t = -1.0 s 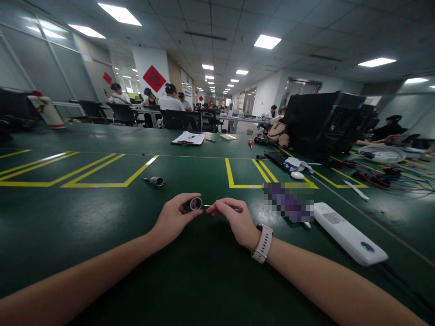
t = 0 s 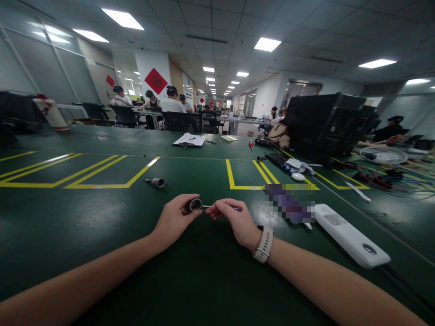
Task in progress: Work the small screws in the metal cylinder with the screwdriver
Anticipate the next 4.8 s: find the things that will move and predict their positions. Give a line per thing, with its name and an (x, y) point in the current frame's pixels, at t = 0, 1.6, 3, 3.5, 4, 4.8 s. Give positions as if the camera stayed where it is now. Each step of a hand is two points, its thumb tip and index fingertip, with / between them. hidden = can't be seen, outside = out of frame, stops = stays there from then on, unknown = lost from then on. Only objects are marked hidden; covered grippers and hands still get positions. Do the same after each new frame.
purple-handled screwdriver: (223, 207) (211, 234) hidden (205, 190) (212, 195) (209, 198)
left hand: (200, 211)/(199, 197) (192, 210)/(199, 202) (182, 204)/(186, 203) unknown
right hand: (217, 203)/(209, 210) (202, 234)/(197, 238) unknown

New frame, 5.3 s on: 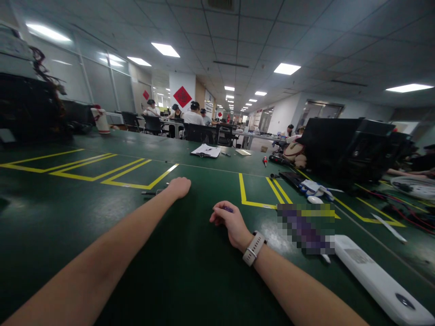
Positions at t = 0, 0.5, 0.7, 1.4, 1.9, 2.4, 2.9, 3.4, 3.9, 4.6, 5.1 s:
metal cylinder with prongs: hidden hidden hidden hidden (193, 222) (196, 223) (197, 225) (201, 234) (199, 237) (199, 232) (200, 231)
purple-handled screwdriver: (224, 209) (234, 202) (235, 199) (234, 203) (242, 240) (241, 249) (241, 258) (227, 268) (222, 278) (235, 255) (236, 259)
left hand: (190, 190)/(190, 184) (199, 196)/(195, 200) (211, 214)/(207, 218) (222, 240)/(216, 245) (200, 231)/(203, 213) (201, 230)/(204, 220) (205, 233)/(206, 217) (209, 240)/(212, 227) (206, 239)/(209, 228) (204, 232)/(208, 223) (205, 229)/(208, 221)
right hand: (214, 208)/(214, 210) (224, 201)/(225, 202) (228, 199)/(230, 200) (228, 200)/(224, 202) (235, 223)/(239, 243) (224, 244)/(231, 267) (227, 247)/(225, 266) (218, 269)/(207, 262) (214, 276)/(203, 269) (228, 238)/(224, 264) (225, 241)/(227, 273)

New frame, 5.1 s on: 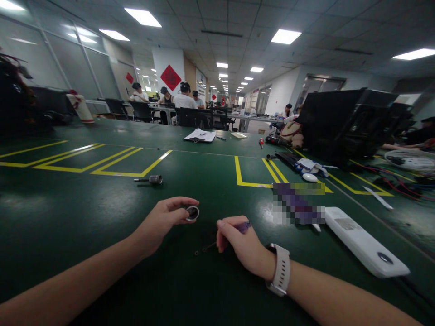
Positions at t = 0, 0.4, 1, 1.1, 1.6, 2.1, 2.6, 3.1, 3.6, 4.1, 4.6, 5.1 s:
metal cylinder with prongs: (192, 213) (193, 212) (196, 215) (196, 216) (192, 216) (192, 215) (192, 213) (193, 213) (194, 213) (198, 218) (196, 222) (195, 221)
purple-handled screwdriver: (228, 235) (228, 243) (218, 244) (217, 245) (212, 254) (227, 237) (223, 241) (227, 230) (224, 251) (223, 242) (221, 248) (215, 262)
left hand: (196, 211)/(199, 203) (196, 211)/(200, 202) (196, 218)/(203, 205) (197, 218)/(203, 206) (197, 215)/(201, 208) (198, 213)/(200, 207) (197, 214)/(198, 204) (196, 217)/(199, 204) (198, 217)/(199, 205) (201, 220)/(203, 208) (199, 221)/(204, 214) (199, 219)/(203, 214)
right hand: (216, 221)/(219, 249) (216, 229)/(217, 255) (210, 246)/(202, 244) (209, 248)/(200, 245) (204, 255)/(195, 253) (220, 219)/(217, 247) (213, 224)/(213, 250) (219, 213)/(219, 234) (210, 237)/(215, 258) (213, 238)/(210, 242) (210, 243)/(208, 247) (204, 256)/(201, 258)

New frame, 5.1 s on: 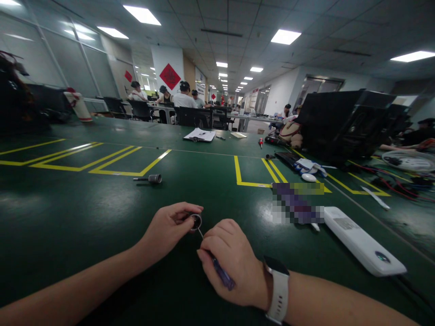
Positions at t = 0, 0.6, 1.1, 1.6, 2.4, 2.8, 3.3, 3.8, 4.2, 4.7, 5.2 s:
metal cylinder with prongs: (195, 221) (196, 221) (196, 222) (196, 222) (195, 223) (195, 222) (191, 216) (190, 215) (199, 202) (201, 208) (200, 208)
purple-handled screwdriver: (215, 261) (217, 256) (217, 256) (217, 258) (214, 257) (215, 258) (216, 249) (224, 235) (232, 222) (229, 221) (225, 213)
left hand: (198, 219)/(203, 214) (200, 219)/(204, 211) (201, 221)/(204, 212) (201, 219)/(204, 211) (200, 220)/(204, 213) (198, 220)/(203, 213) (194, 220)/(201, 207) (196, 222)/(193, 213) (211, 207)/(204, 205) (212, 207)/(204, 211) (212, 206)/(204, 211)
right hand: (204, 255)/(201, 257) (207, 250)/(203, 254) (207, 250)/(202, 254) (207, 250)/(203, 254) (204, 253)/(200, 254) (205, 253)/(201, 253) (207, 250)/(203, 250) (212, 232)/(212, 237) (220, 221)/(222, 224) (219, 218)/(216, 224) (224, 211)/(220, 216)

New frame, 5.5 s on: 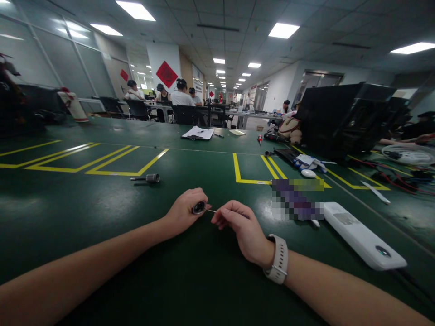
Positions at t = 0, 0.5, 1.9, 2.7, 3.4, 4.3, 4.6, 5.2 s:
right hand: (221, 211)/(218, 218) (226, 206)/(224, 212) (215, 221)/(212, 227) (220, 211)/(216, 220) (223, 209)/(219, 217) (224, 206)/(220, 214) (226, 205)/(223, 213) (223, 210)/(219, 222)

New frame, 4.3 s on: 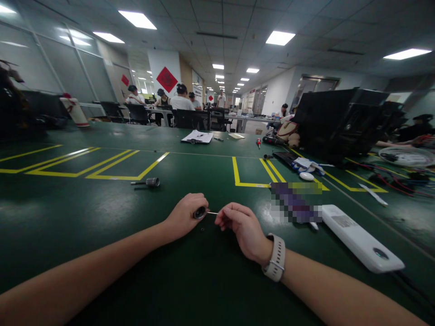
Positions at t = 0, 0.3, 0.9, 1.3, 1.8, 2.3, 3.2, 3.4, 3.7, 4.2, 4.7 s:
purple-handled screwdriver: (226, 216) (226, 214) (229, 219) (229, 220) (231, 221) (230, 221) (225, 222) (225, 225) (229, 220) (229, 214) (229, 216)
right hand: (224, 209)/(220, 218) (226, 209)/(222, 217) (222, 214)/(218, 225) (223, 215)/(222, 228) (226, 215)/(226, 228) (223, 216)/(223, 228) (215, 222)/(212, 226) (215, 225)/(211, 233) (221, 217)/(218, 229) (227, 208)/(225, 216) (224, 211)/(222, 221)

